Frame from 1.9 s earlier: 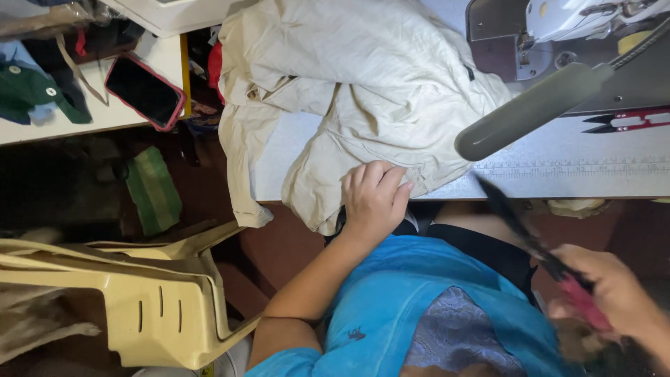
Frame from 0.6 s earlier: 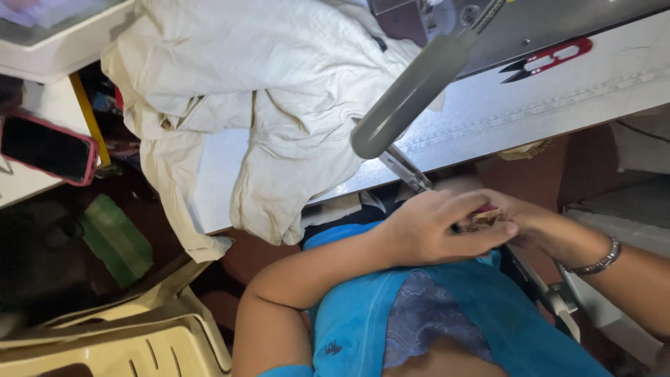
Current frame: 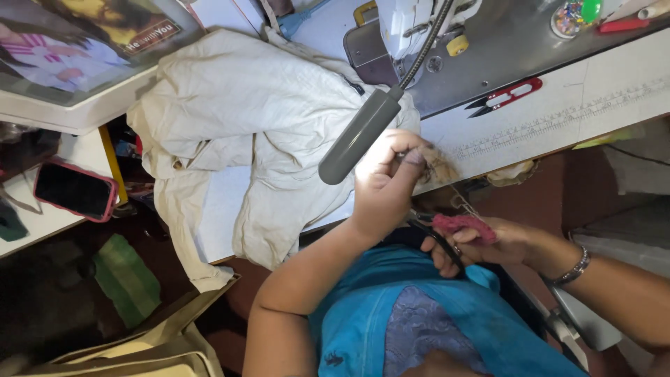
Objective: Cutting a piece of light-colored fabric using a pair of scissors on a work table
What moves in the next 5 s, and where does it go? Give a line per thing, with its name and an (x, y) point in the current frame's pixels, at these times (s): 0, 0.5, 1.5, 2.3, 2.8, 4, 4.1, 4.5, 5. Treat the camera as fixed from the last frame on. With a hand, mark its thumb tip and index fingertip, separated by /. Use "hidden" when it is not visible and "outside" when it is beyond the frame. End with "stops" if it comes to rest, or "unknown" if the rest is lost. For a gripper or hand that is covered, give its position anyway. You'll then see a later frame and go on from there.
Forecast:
large scissors with pink-wrapped handle: (421, 219) (411, 210) (408, 206) (424, 208) (428, 206) (426, 202) (425, 202) (424, 205) (413, 221)
tangled clump of beige thread: (435, 168) (467, 157) (457, 146) (466, 130) stops
small red thread snips: (505, 97) (505, 97) (505, 97) (505, 97) (505, 97) (519, 92) (530, 88) (528, 96) (528, 96)
left hand: (423, 149)/(430, 145) (460, 149)/(485, 148) (467, 125)/(467, 128) (482, 207)/(491, 177) (487, 197)/(484, 180) (494, 115)/(505, 115) (506, 99)/(516, 97) (487, 147)/(491, 122) (277, 230)/(251, 222)
right hand: (458, 236)/(430, 245) (463, 227)/(431, 243) (468, 206)/(431, 233) (460, 202)/(432, 208) (469, 186)/(443, 203) (479, 187)/(439, 193) (479, 187)/(438, 192) (478, 186)/(438, 201) (467, 228)/(442, 226)

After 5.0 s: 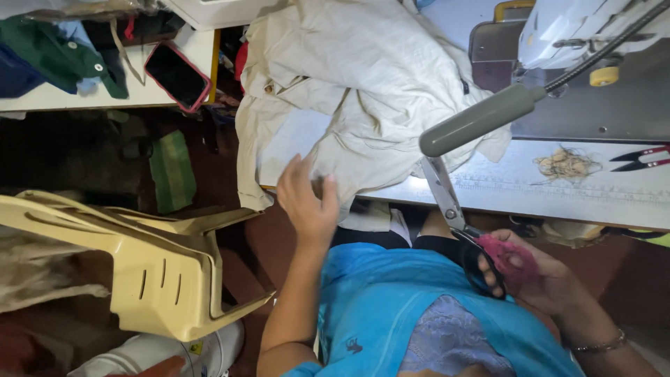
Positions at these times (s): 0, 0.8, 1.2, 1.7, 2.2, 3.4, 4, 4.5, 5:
large scissors with pink-wrapped handle: (461, 226) (466, 249) (485, 250) (476, 263) (479, 264) (487, 267) (486, 262) (480, 260) (478, 258)
cream fabric garment: (366, 99) (356, 105) (354, 109) (353, 112) (354, 117) stops
left hand: (335, 178)/(316, 161) (364, 178)/(362, 166) (380, 185)/(385, 187) (370, 205)/(382, 204) (390, 200)/(380, 203) (388, 199)/(391, 202) (394, 184)/(378, 177) (387, 193)/(370, 190) (392, 200)/(374, 198)
right hand: (513, 255)/(486, 243) (490, 292)/(501, 284) (511, 294)/(515, 289) (517, 311)/(522, 301) (512, 308)/(517, 300) (523, 319)/(511, 304) (518, 314)/(522, 305) (511, 313)/(520, 303) (505, 312)/(515, 301)

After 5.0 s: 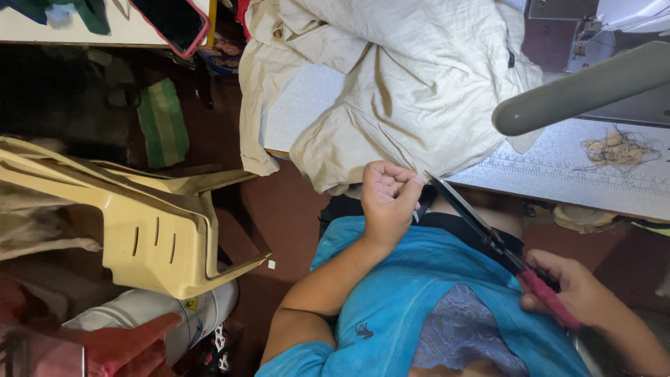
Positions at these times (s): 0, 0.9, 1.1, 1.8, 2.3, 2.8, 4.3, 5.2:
left hand: (417, 179)/(397, 176) (409, 170)/(418, 176) (408, 173)/(407, 178) (423, 173)/(418, 162) (417, 178)/(401, 165) (416, 180)/(396, 158) (411, 188)/(412, 197) (409, 189)/(408, 196)

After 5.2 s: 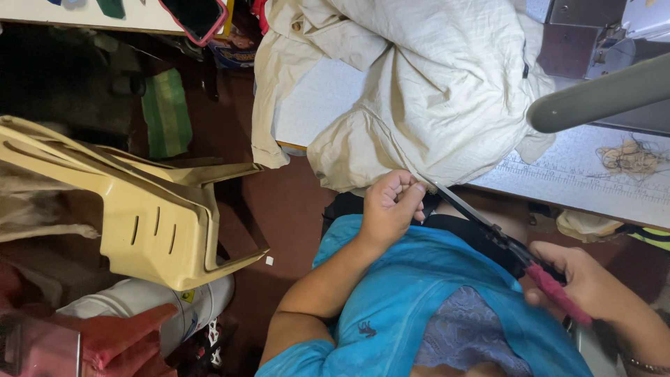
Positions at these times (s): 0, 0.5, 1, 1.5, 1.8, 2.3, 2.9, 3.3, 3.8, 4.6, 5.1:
large scissors with pink-wrapped handle: (502, 240) (501, 243) (499, 243) (496, 240) (495, 239) (495, 239) (499, 221) (503, 213) (502, 214) (511, 218) (509, 221)
cream fabric garment: (404, 79) (402, 79) (403, 79) (403, 79) (403, 79) (400, 86) (411, 66) (414, 51) (409, 64) stops
left hand: (421, 184)/(420, 191) (423, 185)/(419, 196) (424, 186)/(417, 198) (431, 189)/(426, 200) (430, 190)/(428, 198) (428, 155)/(439, 155) (424, 145)/(471, 98) (424, 116)/(436, 72) (412, 181)/(435, 108) (416, 184)/(459, 117) (414, 189)/(447, 114)
right hand: (519, 295)/(533, 284) (516, 301)/(534, 290) (512, 300)/(537, 291) (510, 301)/(528, 285) (513, 304)/(529, 286) (513, 303)/(526, 285) (519, 279)/(526, 271) (521, 270)/(535, 264) (523, 267)/(531, 261) (537, 267)/(566, 259) (533, 275)/(555, 267)

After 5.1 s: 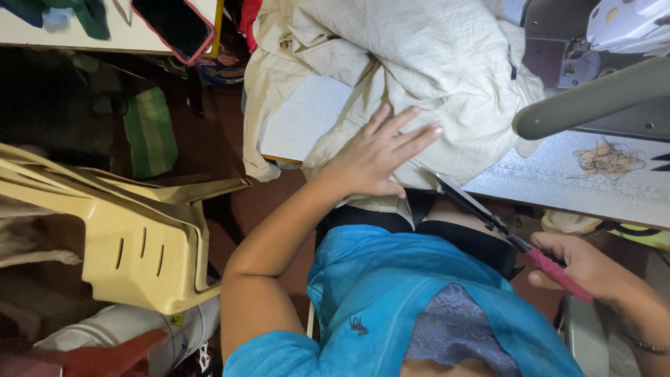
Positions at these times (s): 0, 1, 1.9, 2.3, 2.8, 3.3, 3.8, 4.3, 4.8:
large scissors with pink-wrapped handle: (498, 226) (327, 92) outside (405, 6) outside outside (472, 140) (500, 234) (507, 253)
cream fabric garment: (396, 84) (389, 75) (410, 69) (406, 71) (411, 60) (415, 77) (418, 61) (424, 72) (428, 73)
left hand: (406, 200)/(434, 127) (337, 184)/(324, 176) (332, 61)/(307, 43) (311, 90)/(292, 58) (509, 333)/(528, 313) (372, 370)/(432, 370) (468, 178)/(444, 173) (440, 182)/(436, 186) (454, 178)/(439, 176)
right hand: (526, 277)/(545, 268) (384, 137)/(387, 115) (424, 43)/(432, 36) (421, 50)/(423, 42) (437, 43)/(429, 34) (416, 54)/(426, 47) (471, 201)/(494, 192) (502, 286)/(518, 285) (518, 310)/(532, 308)

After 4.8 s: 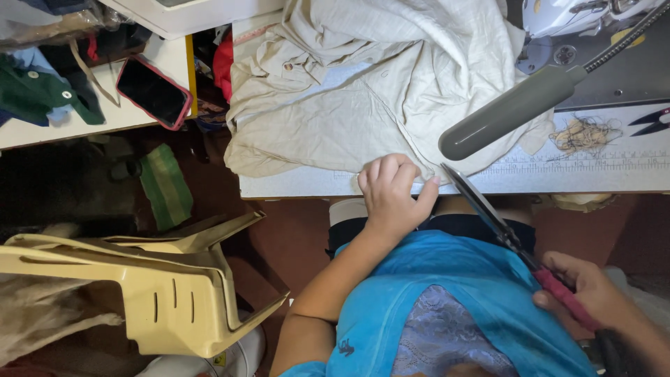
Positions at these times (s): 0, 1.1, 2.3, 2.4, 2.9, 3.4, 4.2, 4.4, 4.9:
large scissors with pink-wrapped handle: (510, 240) (494, 242) (498, 244) (497, 243) (496, 235) stops
left hand: (431, 181)/(417, 182) (428, 186)/(428, 192) (423, 171)/(406, 153) (423, 172)/(406, 154) (424, 176)/(404, 158) (422, 178)/(403, 158) (418, 171)/(411, 162) (417, 173)/(404, 164) (413, 177)/(401, 166)
right hand: (532, 297)/(548, 292) (516, 300)/(534, 293) (519, 303)/(535, 295) (518, 302)/(535, 295) (515, 296)/(535, 287) (517, 293)/(531, 285) (509, 295)/(521, 280) (509, 295)/(519, 283) (518, 293)/(530, 283)

